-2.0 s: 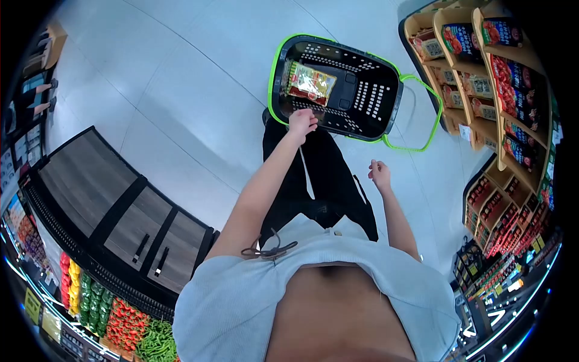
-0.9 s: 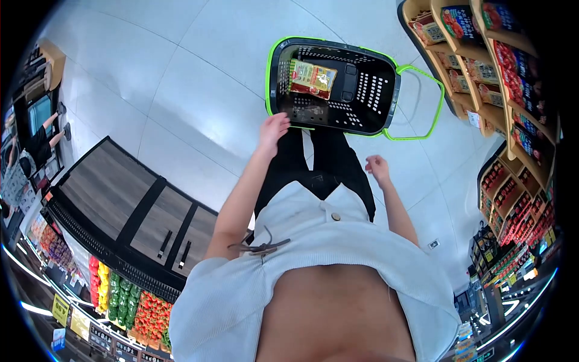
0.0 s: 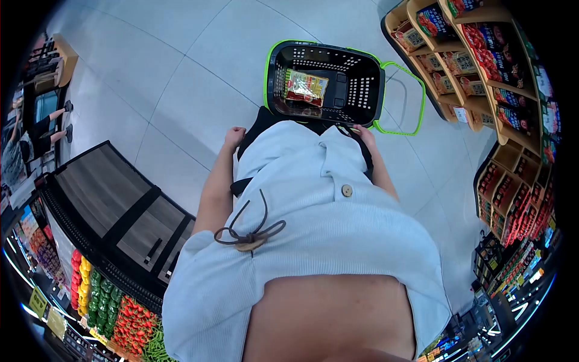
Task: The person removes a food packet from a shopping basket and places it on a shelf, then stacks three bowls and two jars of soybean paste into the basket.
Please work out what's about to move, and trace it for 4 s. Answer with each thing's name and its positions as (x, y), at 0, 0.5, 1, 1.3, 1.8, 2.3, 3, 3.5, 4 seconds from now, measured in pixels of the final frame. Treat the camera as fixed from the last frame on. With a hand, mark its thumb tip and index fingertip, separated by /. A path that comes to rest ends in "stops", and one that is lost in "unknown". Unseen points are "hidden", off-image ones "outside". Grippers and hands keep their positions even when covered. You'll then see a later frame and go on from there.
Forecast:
yellow food packet with green stripes: (306, 88) (306, 88) (306, 88) (306, 88) (306, 88) (306, 88) (305, 88) (309, 77) (371, 148)
left hand: (244, 129)/(244, 131) (262, 107)/(261, 109) (258, 137)/(258, 139) (248, 147)/(248, 147) (270, 120)/(267, 123) (288, 92)/(289, 95) (304, 97)/(302, 98) (301, 79)/(314, 77) (352, 108)/(367, 110)
right hand: (357, 124)/(350, 125) (369, 119)/(364, 122) (380, 125)/(376, 127) (385, 117)/(380, 118) (353, 130)/(352, 134) (323, 104)/(324, 107) (309, 76)/(310, 76) (321, 93)/(321, 92) (389, 180)/(413, 149)

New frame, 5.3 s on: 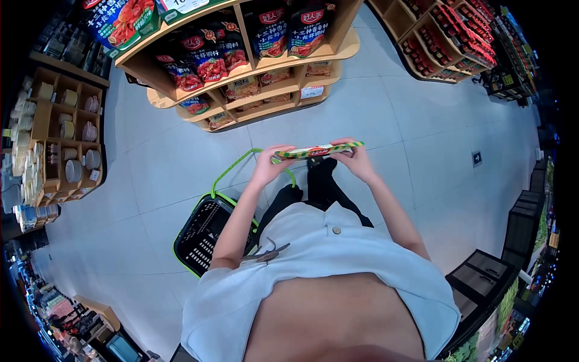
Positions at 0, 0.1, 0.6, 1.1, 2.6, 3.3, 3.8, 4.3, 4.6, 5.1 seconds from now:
yellow food packet with green stripes: (317, 151) (307, 135) (280, 84) hidden (237, 89) (237, 89) (237, 89) (237, 89) (237, 89) hidden
black shopping basket with green handle: (208, 233) (208, 233) (208, 233) (208, 233) (220, 239) (208, 262) (212, 261) (199, 284) (184, 296) (148, 301)
left hand: (294, 159)/(294, 148) (287, 145)/(287, 136) (266, 89)/(263, 88) (266, 77)/(263, 75) (280, 204)/(281, 205) (282, 213)/(280, 214) (289, 241)/(293, 234) (294, 286)/(296, 283) (264, 311)/(264, 310) (214, 334)/(219, 335)
right hand: (334, 155)/(333, 145) (323, 137)/(322, 129) (290, 80)/(293, 75) (287, 77)/(290, 73) (286, 160)/(288, 161) (267, 150)/(249, 137) (255, 203)/(257, 197) (269, 249)/(277, 250) (236, 272)/(244, 272) (203, 302)/(209, 305)

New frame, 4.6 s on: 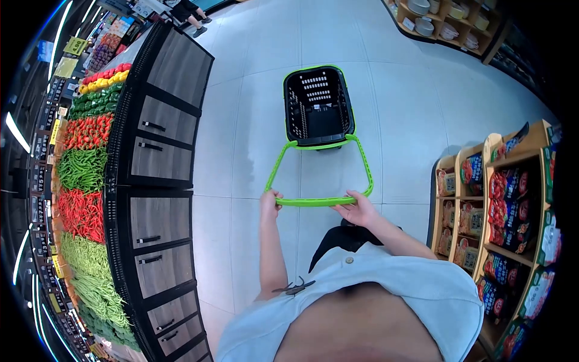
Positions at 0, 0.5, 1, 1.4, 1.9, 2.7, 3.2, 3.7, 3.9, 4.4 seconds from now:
black shopping basket with green handle: (318, 106) (302, 49) (297, 23) (297, 3) outside outside outside outside outside outside
left hand: (275, 192)/(275, 191) (249, 116)/(244, 120) (252, 69)/(242, 68) (248, 24)/(242, 22) outside outside outside outside outside outside
right hand: (349, 189)/(343, 196) (302, 123)/(295, 128) (292, 83)/(288, 86) (273, 32)/(268, 35) outside/(276, 1) outside outside outside outside outside

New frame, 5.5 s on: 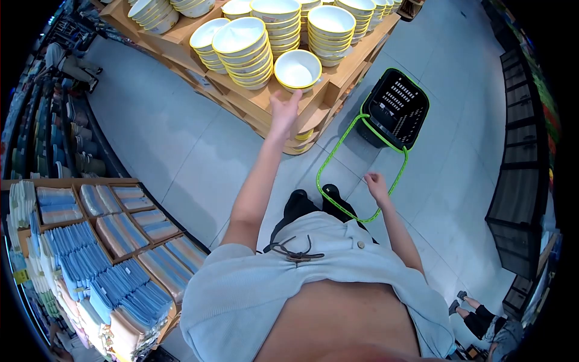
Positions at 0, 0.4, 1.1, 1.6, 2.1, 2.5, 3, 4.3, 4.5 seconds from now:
stack of two small yellow-rimmed bowls: (298, 71) (299, 74) (395, 199) (463, 271) (487, 237) (502, 172) (485, 125) (383, 115) (384, 117)
left hand: (300, 92)/(286, 94) (295, 85)/(295, 79) (388, 206)/(387, 156) (452, 271)/(474, 252) (484, 238)/(495, 222) (500, 169)/(505, 155) (487, 125)/(478, 114) (383, 113)/(378, 113) (384, 115)/(377, 115)
right hand: (365, 175)/(368, 174) (304, 74)/(311, 80) (402, 206)/(430, 181) (462, 279)/(476, 269) (484, 244)/(492, 235) (504, 177)/(504, 172) (488, 129)/(483, 123) (387, 120)/(388, 121) (388, 121)/(388, 124)

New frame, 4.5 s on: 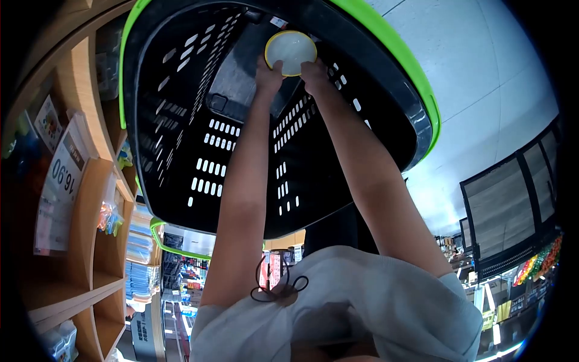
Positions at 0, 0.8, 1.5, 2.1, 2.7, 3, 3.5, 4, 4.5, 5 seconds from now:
stack of patterned yellow-rimmed bowls: hidden hidden hidden hidden hidden hidden (277, 302) (262, 140) (236, 80) (244, 61)
left hand: (283, 61)/(267, 51) (260, 272)/(263, 259) (374, 350)/(377, 327) unknown
right hand: (302, 65)/(309, 58) outside/(349, 357) outside unknown

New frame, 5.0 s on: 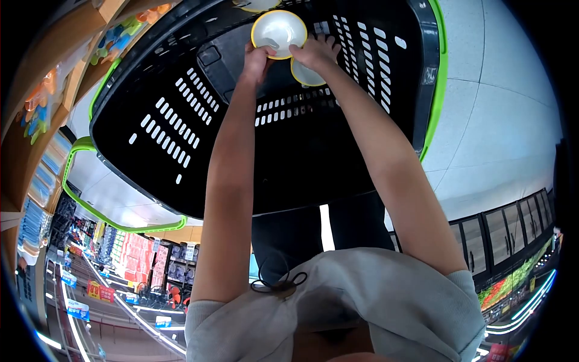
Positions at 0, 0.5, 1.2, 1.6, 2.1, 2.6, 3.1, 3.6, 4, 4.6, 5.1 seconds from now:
stack of patterned yellow-rimmed bowls: (279, 34) (285, 32) (296, 32) (296, 32) (296, 32) (296, 32) (296, 32) (296, 32) (296, 32) hidden hidden
left hand: (274, 49)/(263, 40) (280, 47)/(260, 41) (294, 296)/(295, 287) (356, 340)/(354, 320) unknown
right hand: (292, 49)/(309, 37) (296, 48)/(317, 41) (500, 338)/(485, 328) unknown

